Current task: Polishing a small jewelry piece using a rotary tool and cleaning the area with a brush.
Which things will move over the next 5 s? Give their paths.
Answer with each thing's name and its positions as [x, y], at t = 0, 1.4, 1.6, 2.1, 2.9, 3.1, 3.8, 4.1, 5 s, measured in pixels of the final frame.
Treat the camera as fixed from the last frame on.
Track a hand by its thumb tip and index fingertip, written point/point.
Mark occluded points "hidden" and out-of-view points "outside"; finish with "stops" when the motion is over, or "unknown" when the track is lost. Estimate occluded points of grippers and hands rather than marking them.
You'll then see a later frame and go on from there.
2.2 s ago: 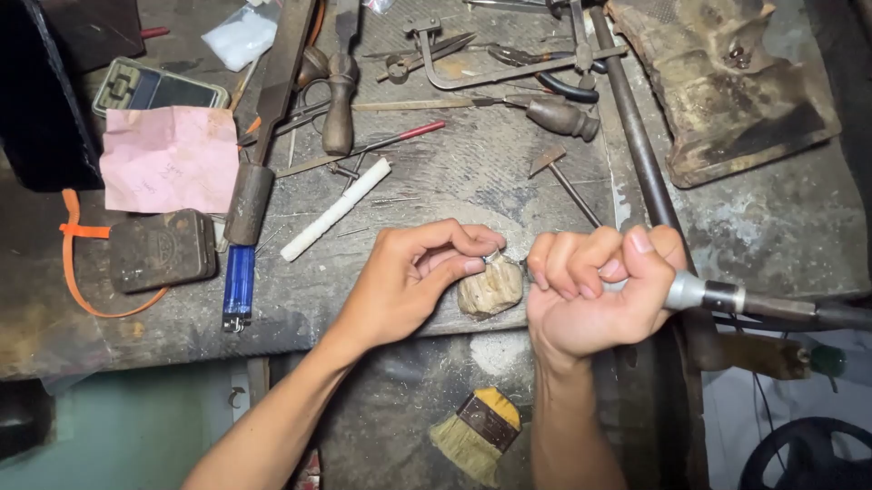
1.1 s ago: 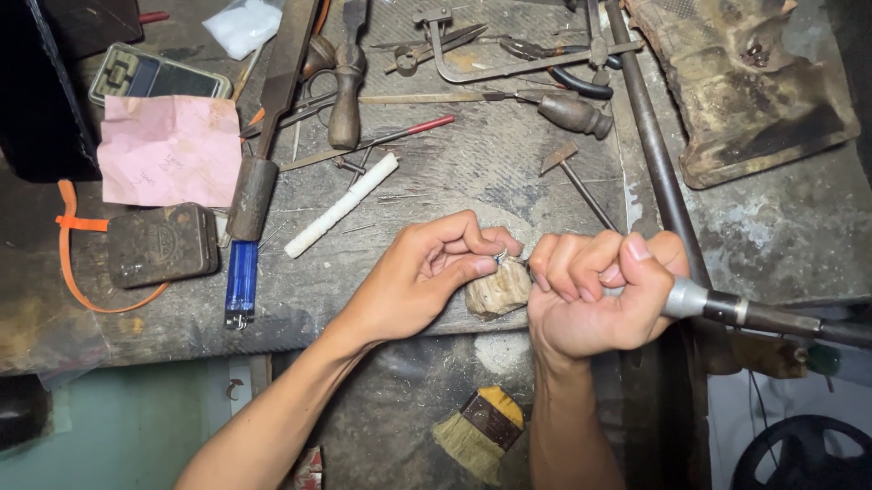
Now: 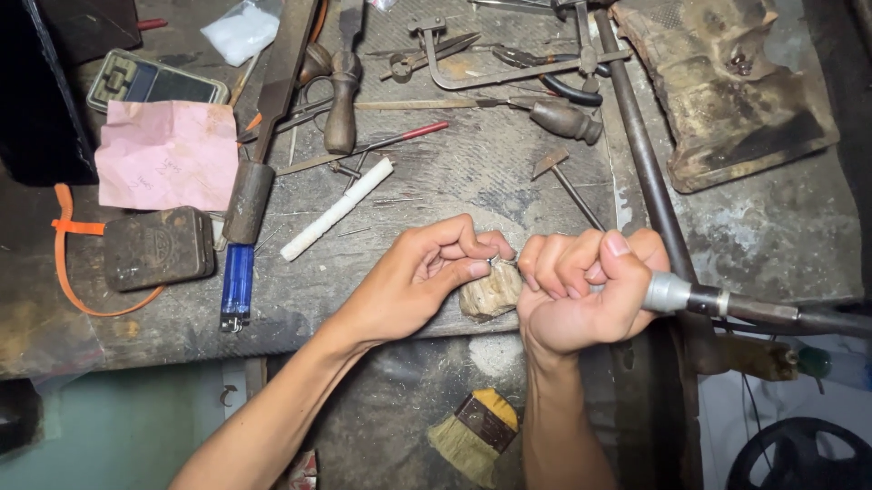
silver rotary tool handpiece: [668, 291] [668, 289] [666, 290] [664, 290] [678, 302] [675, 303] [657, 309] [655, 305] [725, 323]
right hand: [608, 243]/[609, 277] [605, 241]/[607, 275] [603, 241]/[602, 275] [601, 240]/[600, 275] [619, 253]/[611, 285] [615, 253]/[610, 284] [593, 259]/[594, 290] [590, 255]/[592, 288] [665, 268]/[649, 301]

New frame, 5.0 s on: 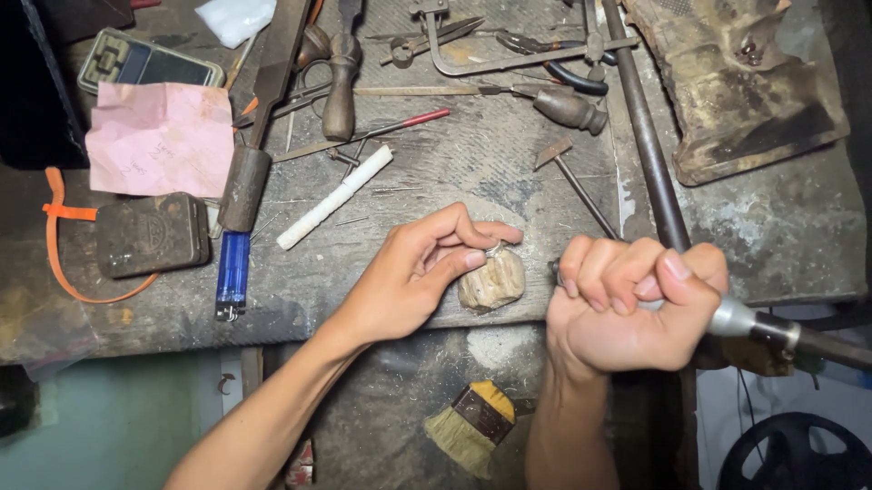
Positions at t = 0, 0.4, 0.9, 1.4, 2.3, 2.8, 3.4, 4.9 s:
silver rotary tool handpiece: [729, 318] [740, 323] [716, 318] [692, 318] [702, 299] [681, 297] [667, 300] [648, 280]
small silver ring: [493, 249] [437, 224] [427, 225] [427, 225] [490, 249] [495, 251] stops
white wax stick: [335, 197] [335, 197] [408, 218] [461, 274] [347, 189] stops
left hand: [482, 252]/[464, 264] [431, 231]/[444, 214] [402, 224]/[408, 202] [469, 280]/[472, 253] [484, 255]/[497, 248] [492, 261]/[494, 260] [493, 256]/[483, 265] [496, 256]/[462, 261]
right hand: [669, 262]/[651, 295] [678, 269]/[659, 303] [654, 266]/[637, 304] [637, 264]/[616, 301] [647, 246]/[633, 280] [623, 247]/[617, 276] [607, 248]/[609, 277] [578, 242]/[586, 264]

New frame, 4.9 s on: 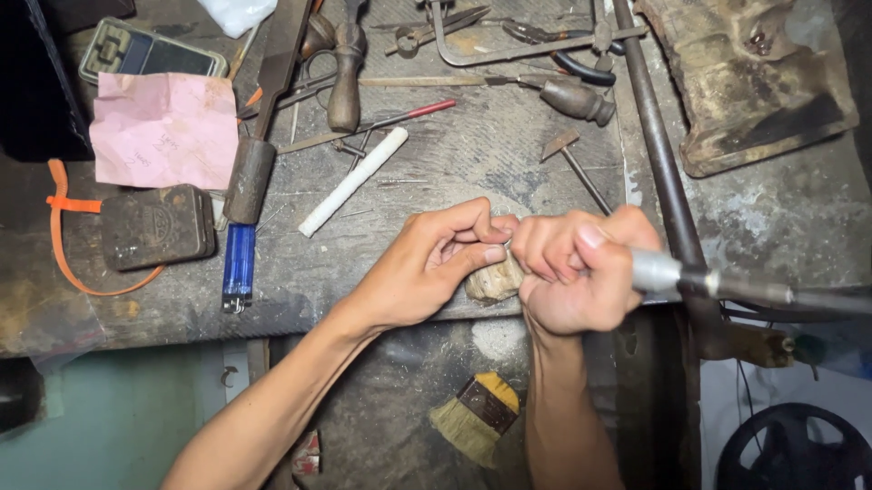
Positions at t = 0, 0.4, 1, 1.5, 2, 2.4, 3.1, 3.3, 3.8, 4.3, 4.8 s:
silver rotary tool handpiece: [657, 272] [733, 287] [788, 336] [810, 350] [797, 334] [758, 329] [745, 319] [743, 312] [719, 300] [702, 286] [696, 286]
small silver ring: [507, 245] [506, 242] [506, 245] [466, 232] [450, 235] [450, 235] [450, 235] [464, 238] [498, 247] stops
white wax stick: [353, 182] [353, 182] [353, 182] [353, 182] [357, 181] [502, 267] [390, 188] [362, 174] stops
left hand: [503, 249]/[469, 254] [501, 247]/[482, 260] [492, 247]/[500, 253] [460, 241]/[455, 211] [353, 184]/[357, 166] [495, 284]/[501, 261] [419, 215]/[416, 177] [441, 243]/[481, 230] [488, 251]/[507, 240] [499, 256]/[490, 265] [497, 253]/[482, 264]
right hand: [586, 234]/[594, 257] [663, 243]/[654, 274] [709, 288]/[698, 314] [734, 298]/[719, 326] [737, 280]/[706, 318] [689, 276]/[671, 314] [687, 266]/[666, 302] [681, 259]/[665, 294] [661, 250]/[646, 285] [644, 238]/[634, 270] [637, 236]/[629, 269]

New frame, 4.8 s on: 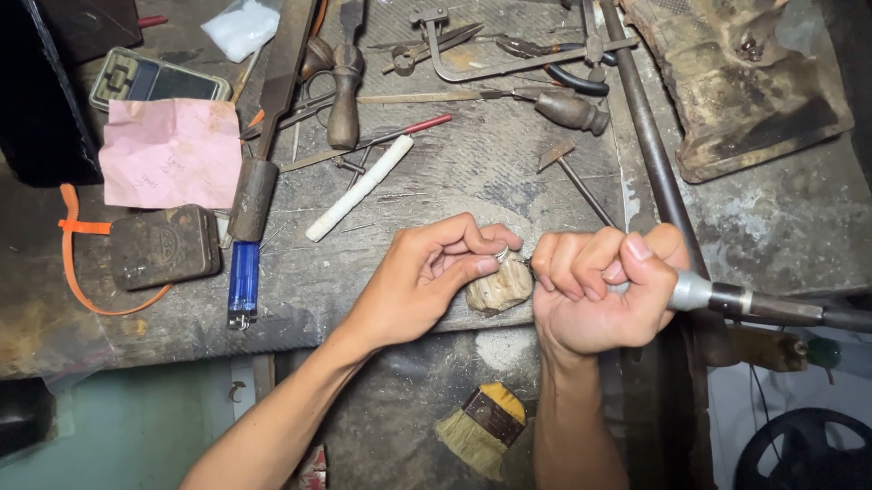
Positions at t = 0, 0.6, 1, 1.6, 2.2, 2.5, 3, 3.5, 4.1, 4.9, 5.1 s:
silver rotary tool handpiece: [691, 291] [688, 291] [686, 289] [682, 288] [685, 285] [681, 289] [679, 286] [692, 297] [672, 302] [673, 291] [674, 288]
left hand: [494, 262]/[480, 274] [495, 263]/[488, 268] [497, 262]/[495, 266] [498, 262]/[497, 267] [498, 261]/[490, 270] [498, 259]/[489, 268] [499, 259]/[490, 271] [499, 261]/[474, 271] [497, 258]/[482, 270] [497, 258]/[470, 267] [499, 258]/[467, 269]
right hand: [630, 243]/[625, 275] [631, 245]/[622, 275] [620, 242]/[622, 270] [619, 241]/[620, 270] [622, 240]/[617, 270] [616, 243]/[619, 272] [612, 241]/[614, 269] [626, 251]/[629, 274] [604, 254]/[613, 277] stops

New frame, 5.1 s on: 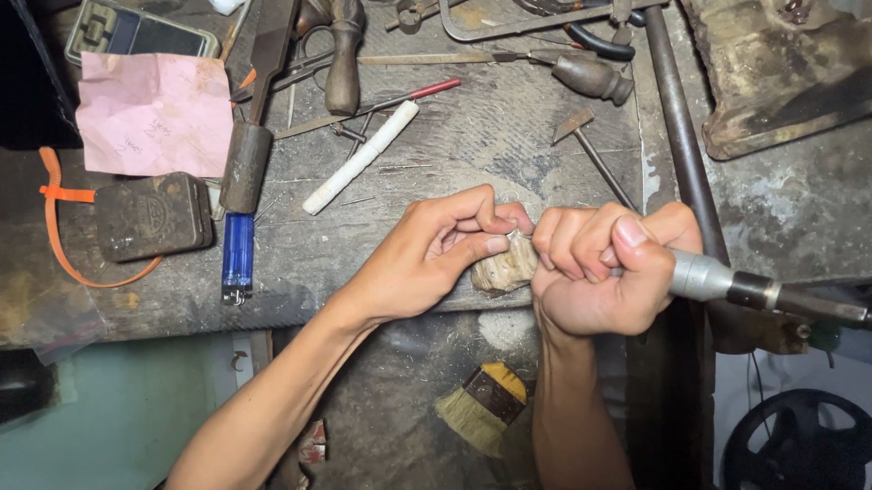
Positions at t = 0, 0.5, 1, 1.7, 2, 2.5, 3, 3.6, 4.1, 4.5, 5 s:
silver rotary tool handpiece: [700, 276] [703, 272] [682, 269] [782, 304] [854, 360] outside outside outside [833, 362] [765, 351] [768, 343]
small silver ring: [512, 234] [515, 235] [515, 234] [511, 232] [511, 226] [504, 224] [450, 236] [440, 237] stops
white wax stick: [361, 158] [361, 158] [361, 158] [361, 158] [361, 158] [361, 158] [361, 158] [361, 158] [432, 195] [517, 285] [369, 189]
left hand: [508, 237]/[474, 248] [508, 238]/[481, 248] [510, 237]/[472, 243] [502, 237]/[491, 242] [496, 236]/[502, 237] [499, 236]/[505, 206] [402, 274]/[451, 207] [474, 325]/[463, 298] [419, 227]/[425, 209] [501, 309]/[509, 298] [364, 212]/[356, 195]
right hand: [624, 229]/[630, 254] [623, 228]/[632, 251] [607, 226]/[616, 250] [704, 256]/[690, 281] [772, 310]/[747, 334] [816, 339]/[784, 358] [834, 333]/[804, 355] [844, 335]/[809, 359] [745, 310]/[725, 346] [689, 299]/[667, 328] [690, 295]/[672, 324]

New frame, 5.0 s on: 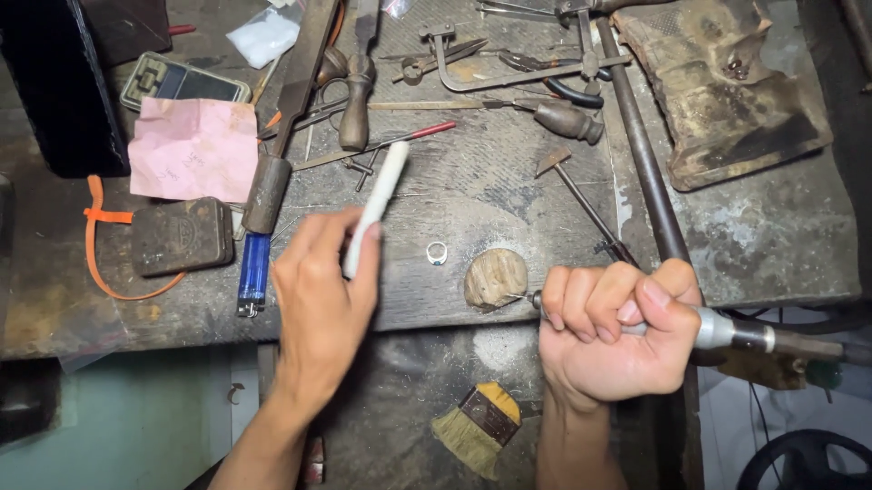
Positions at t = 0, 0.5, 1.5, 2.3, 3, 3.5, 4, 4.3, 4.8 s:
silver rotary tool handpiece: [713, 329] [717, 314] [678, 294] [674, 292] [674, 291] [670, 284] stops
small silver ring: [436, 253] [467, 247] [502, 251] stops
left hand: [370, 228]/[363, 213] [463, 253]/[481, 220] [496, 256]/[485, 269] [493, 253]/[482, 266] [496, 255]/[492, 262] [496, 254]/[510, 254] [497, 255]/[500, 261] stops
right hand: [648, 292]/[635, 318] [650, 275]/[641, 302] [627, 245]/[616, 274] [621, 247]/[612, 273] [622, 246]/[614, 271] [610, 240]/[606, 269] stops

